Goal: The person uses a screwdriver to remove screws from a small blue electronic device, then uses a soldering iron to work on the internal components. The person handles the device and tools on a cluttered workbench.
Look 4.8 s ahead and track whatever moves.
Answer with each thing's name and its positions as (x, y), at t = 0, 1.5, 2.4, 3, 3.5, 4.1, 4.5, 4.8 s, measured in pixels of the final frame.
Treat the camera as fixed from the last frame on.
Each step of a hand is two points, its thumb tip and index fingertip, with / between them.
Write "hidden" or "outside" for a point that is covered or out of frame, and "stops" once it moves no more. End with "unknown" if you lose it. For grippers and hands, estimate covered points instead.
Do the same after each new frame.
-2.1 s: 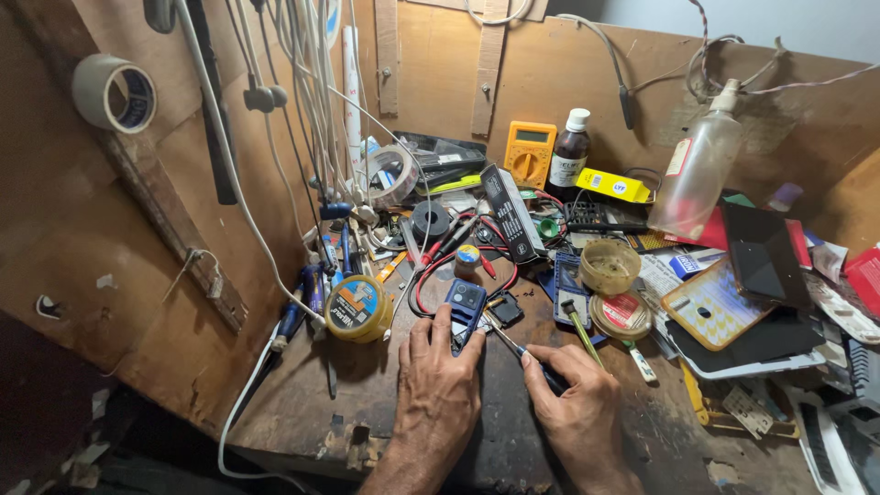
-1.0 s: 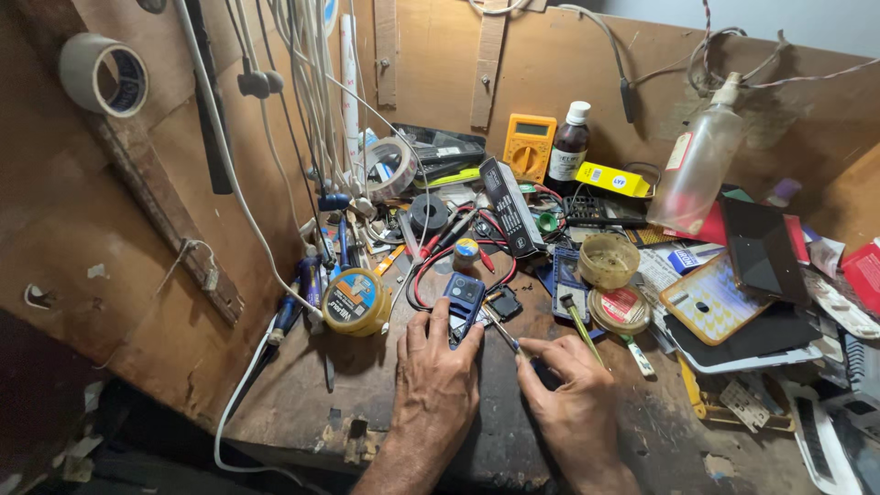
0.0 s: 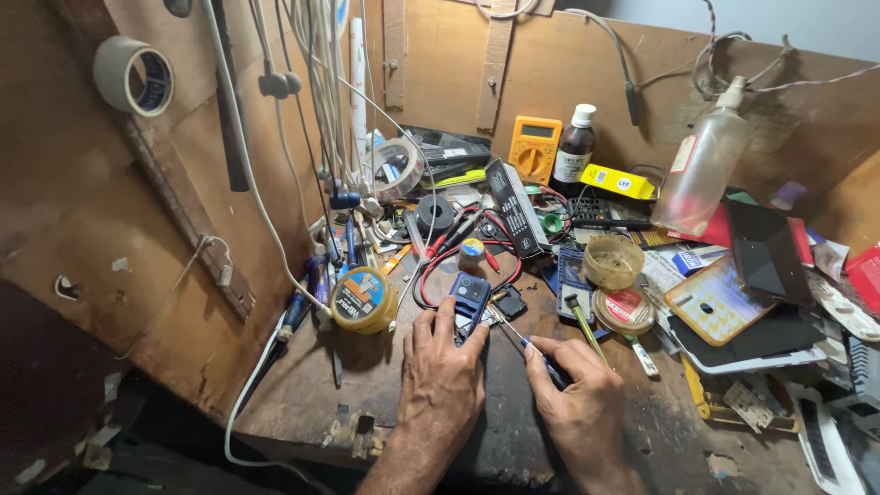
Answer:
blue-handled screwdriver: (538, 356) (535, 360) (628, 378) (648, 377) stops
left hand: (472, 360)/(481, 321) (473, 359)/(481, 323) (474, 356)/(484, 324) (476, 353)/(473, 308) (488, 346)/(483, 304) (647, 412)/(664, 359) (644, 421)/(654, 375) (684, 434)/(690, 410)
right hand: (531, 353)/(535, 341) (533, 359)/(538, 350) (614, 364)/(631, 359) (631, 367)/(648, 371) (753, 402)/(778, 403) outside outside outside

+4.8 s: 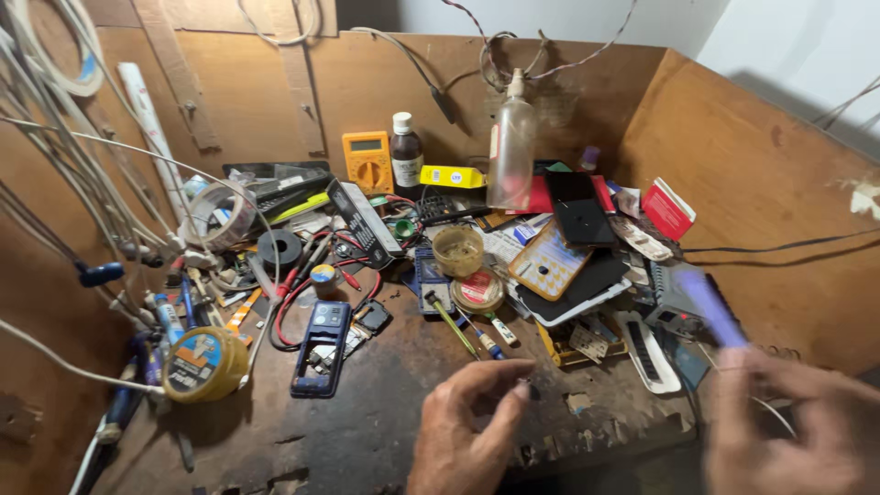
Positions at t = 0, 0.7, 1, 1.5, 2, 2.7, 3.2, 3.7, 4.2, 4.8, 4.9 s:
blue phone housing: (322, 348) (322, 348) (322, 348) (322, 348) (322, 348) (309, 313) (309, 315) (306, 315) stops
purple soldering iron: (710, 308) (405, 345) (409, 336) (436, 354) (441, 343) (418, 359) (409, 365) stops
left hand: (518, 394)/(524, 369) (417, 351)/(430, 352) (421, 354)/(448, 351) (456, 381)/(471, 381) (338, 351)/(334, 325) (334, 342)/(331, 302) (332, 341)/(330, 310) stops
right hand: (731, 369)/(740, 374) (497, 427)/(500, 416) (458, 439)/(468, 396) (484, 367)/(482, 336) (447, 344)/(453, 330) (413, 354)/(408, 342) (403, 360)/(401, 348) (402, 363)/(401, 350) stops

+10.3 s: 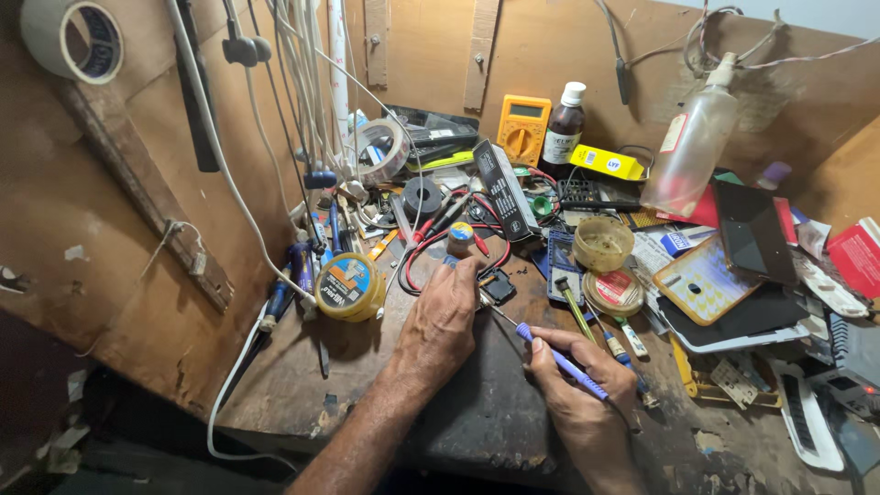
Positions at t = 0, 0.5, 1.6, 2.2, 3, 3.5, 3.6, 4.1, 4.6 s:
blue phone housing: (454, 264) (457, 265) (454, 263) (453, 263) (453, 264) (458, 266) (465, 269) stops

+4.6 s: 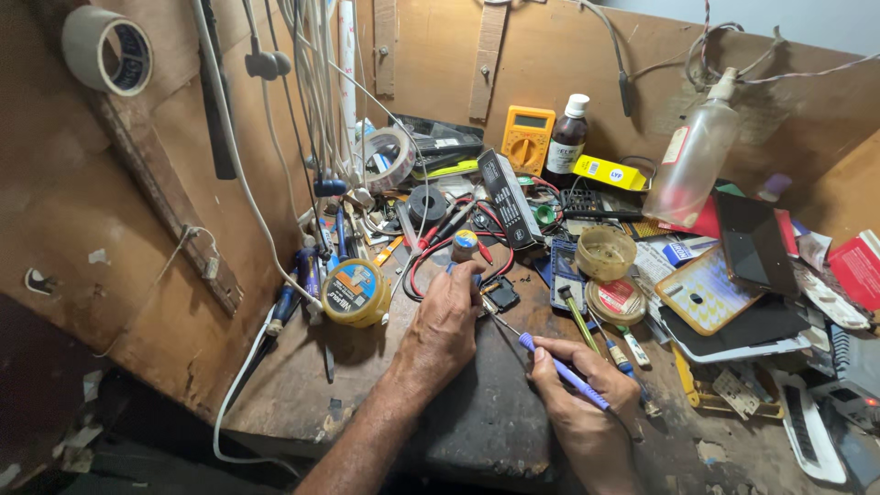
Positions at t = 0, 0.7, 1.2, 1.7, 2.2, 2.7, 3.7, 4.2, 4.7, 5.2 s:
blue phone housing: (474, 282) (474, 282) (474, 281) (475, 282) (475, 281) (476, 281) (463, 294) (456, 283) (548, 323) (579, 356)
purple soldering iron: (551, 363) (552, 360) (551, 361) (549, 360) (549, 359) (550, 358) (567, 356) (592, 357) (870, 411) outside
left hand: (472, 310)/(481, 268) (472, 308)/(480, 268) (471, 308)/(480, 270) (472, 309)/(478, 269) (472, 308)/(479, 269) (472, 311)/(481, 270) (466, 325)/(446, 270) (464, 304)/(437, 264) (556, 325)/(562, 307) (591, 364)/(592, 341)
right hand: (537, 353)/(537, 338) (537, 352)/(537, 337) (537, 352)/(537, 337) (535, 351)/(535, 334) (534, 351)/(533, 335) (534, 350)/(533, 335) (549, 345)/(547, 330) (570, 343)/(571, 332) (844, 397)/(837, 383) outside

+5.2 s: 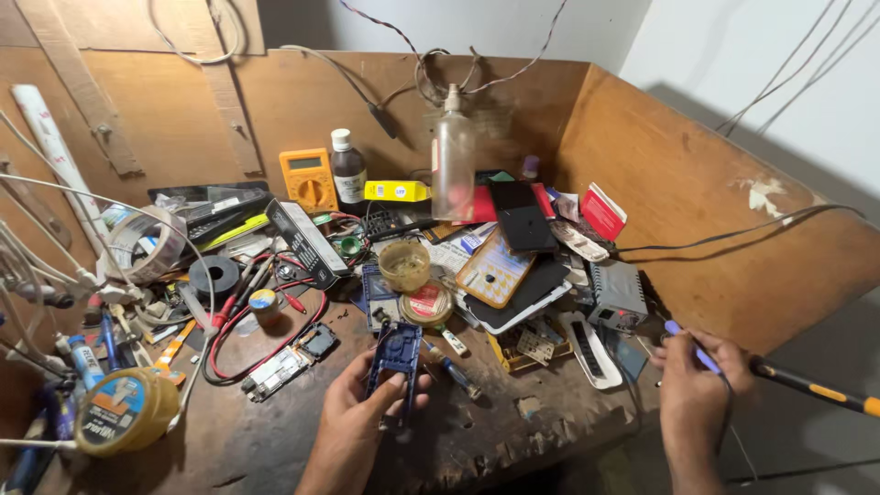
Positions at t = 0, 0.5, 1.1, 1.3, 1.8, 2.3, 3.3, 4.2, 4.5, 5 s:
blue phone housing: (393, 373) (384, 373) (364, 368) (355, 360) (351, 370) (348, 372) (352, 374) (351, 373) (348, 375) (339, 380)
purple soldering iron: (692, 346) (669, 329) (664, 329) (662, 329) hidden hidden hidden hidden hidden hidden
left hand: (402, 377)/(404, 353) (386, 377)/(390, 349) (332, 356)/(353, 324) (332, 357)/(340, 317) (339, 372)/(330, 322) (343, 375)/(331, 321) (319, 353)/(344, 322) (323, 353)/(339, 319) (328, 353)/(336, 316) (315, 349)/(337, 324)
right hand: (681, 336)/(687, 335) (665, 312)/(660, 325) (650, 306)/(634, 324) (576, 311)/(561, 331) (346, 347)/(345, 346) (348, 338)/(354, 339) (355, 321)/(354, 319) (354, 315)/(353, 307) (337, 343)/(343, 331) (344, 325)/(352, 321)

